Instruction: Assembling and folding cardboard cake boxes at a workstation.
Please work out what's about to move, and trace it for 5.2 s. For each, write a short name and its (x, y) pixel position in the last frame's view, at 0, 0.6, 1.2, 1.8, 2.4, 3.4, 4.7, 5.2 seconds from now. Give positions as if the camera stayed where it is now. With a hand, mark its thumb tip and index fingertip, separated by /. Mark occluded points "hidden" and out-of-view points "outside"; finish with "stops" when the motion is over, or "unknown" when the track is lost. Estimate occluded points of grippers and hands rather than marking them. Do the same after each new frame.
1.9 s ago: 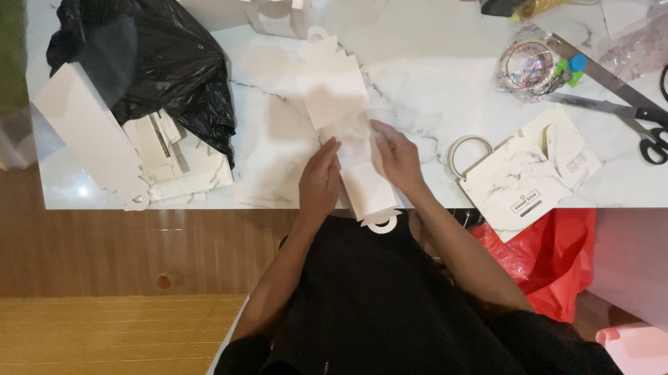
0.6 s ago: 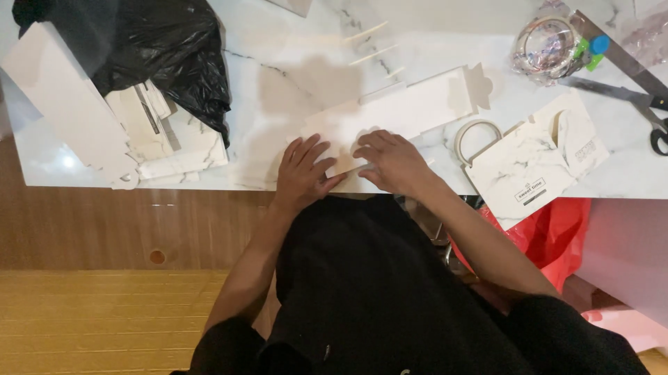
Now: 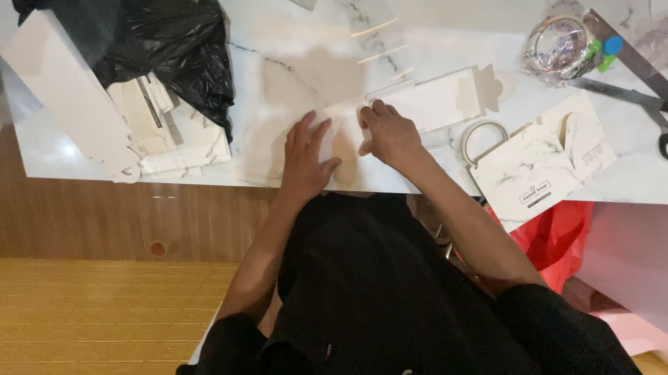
white cardboard cake box with clear plastic sides: (388, 115) (388, 112) (390, 122) (389, 121) (388, 124) (384, 127) (395, 122) (394, 109)
left hand: (338, 160)/(330, 125) (333, 143)/(309, 108) (326, 137)/(323, 132) (328, 179)/(319, 140) (308, 186)/(300, 153) (330, 165)/(321, 136) (322, 143)/(311, 121) (352, 126)/(321, 91)
right hand: (362, 150)/(366, 127) (364, 161)/(364, 148) (361, 139)/(353, 103) (364, 154)/(359, 119) (355, 177)/(334, 138) (361, 156)/(346, 135) (483, 126)/(493, 119) (446, 121)/(460, 102)

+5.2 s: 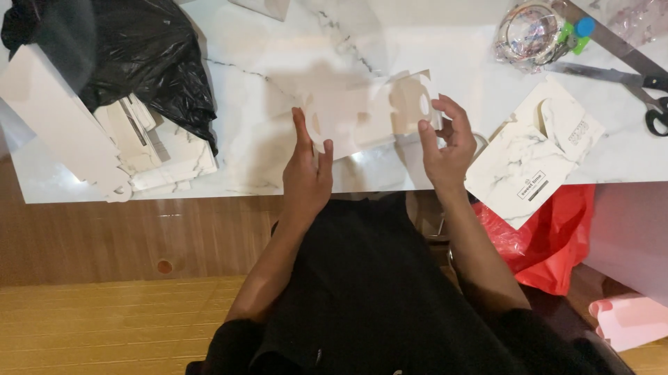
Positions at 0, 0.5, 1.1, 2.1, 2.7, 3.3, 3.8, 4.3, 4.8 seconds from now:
white cardboard cake box with clear plastic sides: (371, 115) (388, 105) (365, 106) (380, 108) (376, 107) (372, 105) (362, 99) stops
left hand: (330, 135)/(298, 103) (367, 147)/(323, 102) (324, 132)/(300, 97) (373, 143)/(361, 101) (313, 126)/(279, 91) (351, 138)/(326, 95) (364, 134)/(350, 104) (366, 132)/(353, 104) (366, 101)/(353, 89)
right hand: (424, 122)/(435, 103) (448, 108)/(439, 98) (413, 118)/(422, 89) (386, 132)/(380, 119) (455, 121)/(475, 111) (415, 106)/(417, 103) (371, 114)/(378, 96) (380, 109)/(375, 97) (376, 115)/(377, 97)

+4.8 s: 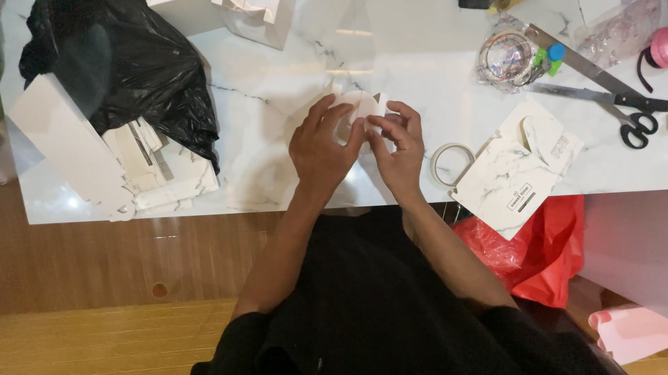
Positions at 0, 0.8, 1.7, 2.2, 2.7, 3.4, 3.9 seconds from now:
white cardboard cake box with clear plastic sides: (355, 118) (343, 112) stops
left hand: (360, 122)/(347, 111) (335, 108)/(334, 105) (336, 116)/(334, 114) (342, 117)/(340, 110) (341, 114)/(338, 107) (336, 112)/(336, 108) (335, 111)/(336, 108)
right hand: (369, 134)/(369, 118) (399, 132)/(398, 124) (433, 99)/(451, 87) (385, 109)/(387, 92) (393, 119)/(407, 84) (382, 100)/(372, 82) (373, 103)/(367, 95)

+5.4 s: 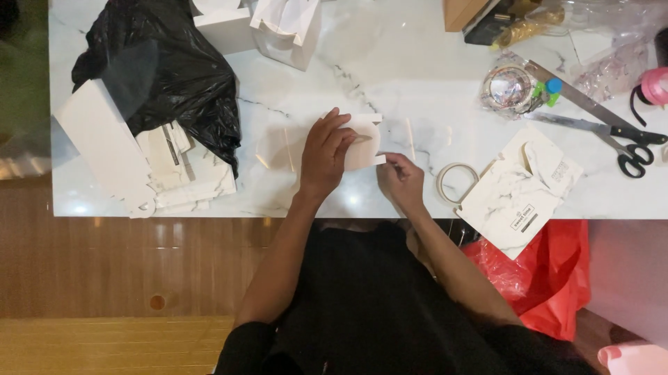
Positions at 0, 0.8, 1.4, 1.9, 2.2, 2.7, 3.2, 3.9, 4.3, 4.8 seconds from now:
white cardboard cake box with clear plastic sides: (355, 143) (358, 148) (363, 146) (366, 143) (367, 149) (360, 153) (361, 154) (364, 157) (362, 161) (357, 164)
left hand: (352, 138)/(352, 137) (354, 141)/(353, 138) (360, 145)/(357, 140) (363, 147)/(363, 141) (370, 154)/(369, 135) (367, 159)/(366, 149) (356, 156)/(347, 157) (342, 153)/(338, 149) (354, 166)/(354, 158) (280, 182)/(278, 166)
right hand: (384, 165)/(379, 157) (425, 138)/(449, 128) (378, 150)/(380, 136) (379, 146)/(384, 139) (380, 145)/(383, 141) (376, 155)/(378, 151) (374, 159)/(377, 157) (372, 157)/(376, 154) (373, 159)/(377, 156) (360, 170)/(363, 165)

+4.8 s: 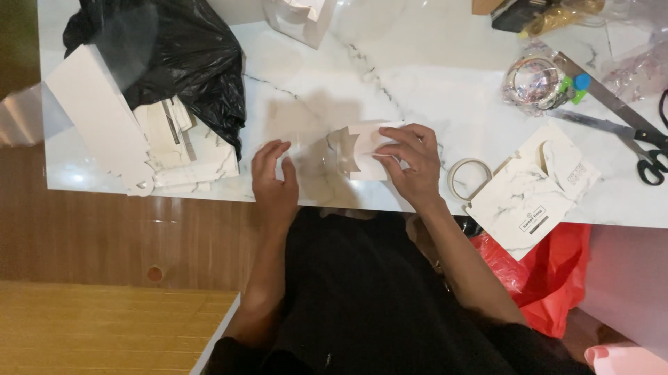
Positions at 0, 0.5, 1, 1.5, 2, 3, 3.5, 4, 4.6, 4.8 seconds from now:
white cardboard cake box with clear plastic sides: (374, 151) (373, 147) (376, 150) (381, 153) (381, 155) (375, 150) (379, 154) (379, 153) (382, 151) (388, 152)
left hand: (291, 161)/(290, 144) (354, 175)/(353, 164) (354, 147)/(340, 117) (351, 139)/(353, 126) (352, 139)/(357, 130) (309, 174)/(306, 165) (351, 169)/(335, 134) (371, 164)/(372, 137) (381, 159)/(379, 148) (386, 158)/(381, 153)
right hand: (376, 158)/(380, 153) (392, 148)/(394, 146) (391, 151)/(393, 151) (390, 154)/(390, 153) (384, 159)/(385, 158) (389, 153)/(391, 151) (384, 155)/(385, 153) (385, 155)/(381, 152) (398, 160)/(386, 149) (398, 155)/(389, 147)

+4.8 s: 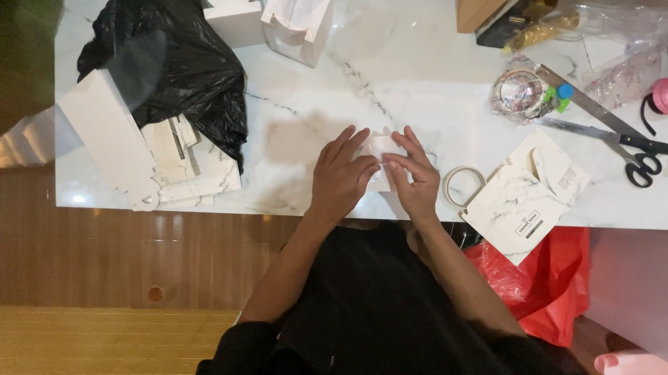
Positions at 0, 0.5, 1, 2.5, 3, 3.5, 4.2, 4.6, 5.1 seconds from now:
left hand: (378, 168)/(373, 163) (369, 167)/(367, 164) (368, 169)/(368, 167) (368, 171)/(341, 134) (349, 163)/(349, 151) (352, 144)/(347, 139) (356, 157)/(341, 138) (356, 157)/(343, 139) (358, 157)/(346, 139)
right hand: (389, 165)/(380, 158) (395, 163)/(396, 164) (394, 167)/(397, 149) (388, 172)/(389, 167) (384, 176)/(386, 172) (380, 179)/(379, 175) (397, 151)/(401, 150) (394, 148)/(398, 154) (402, 155)/(407, 163)

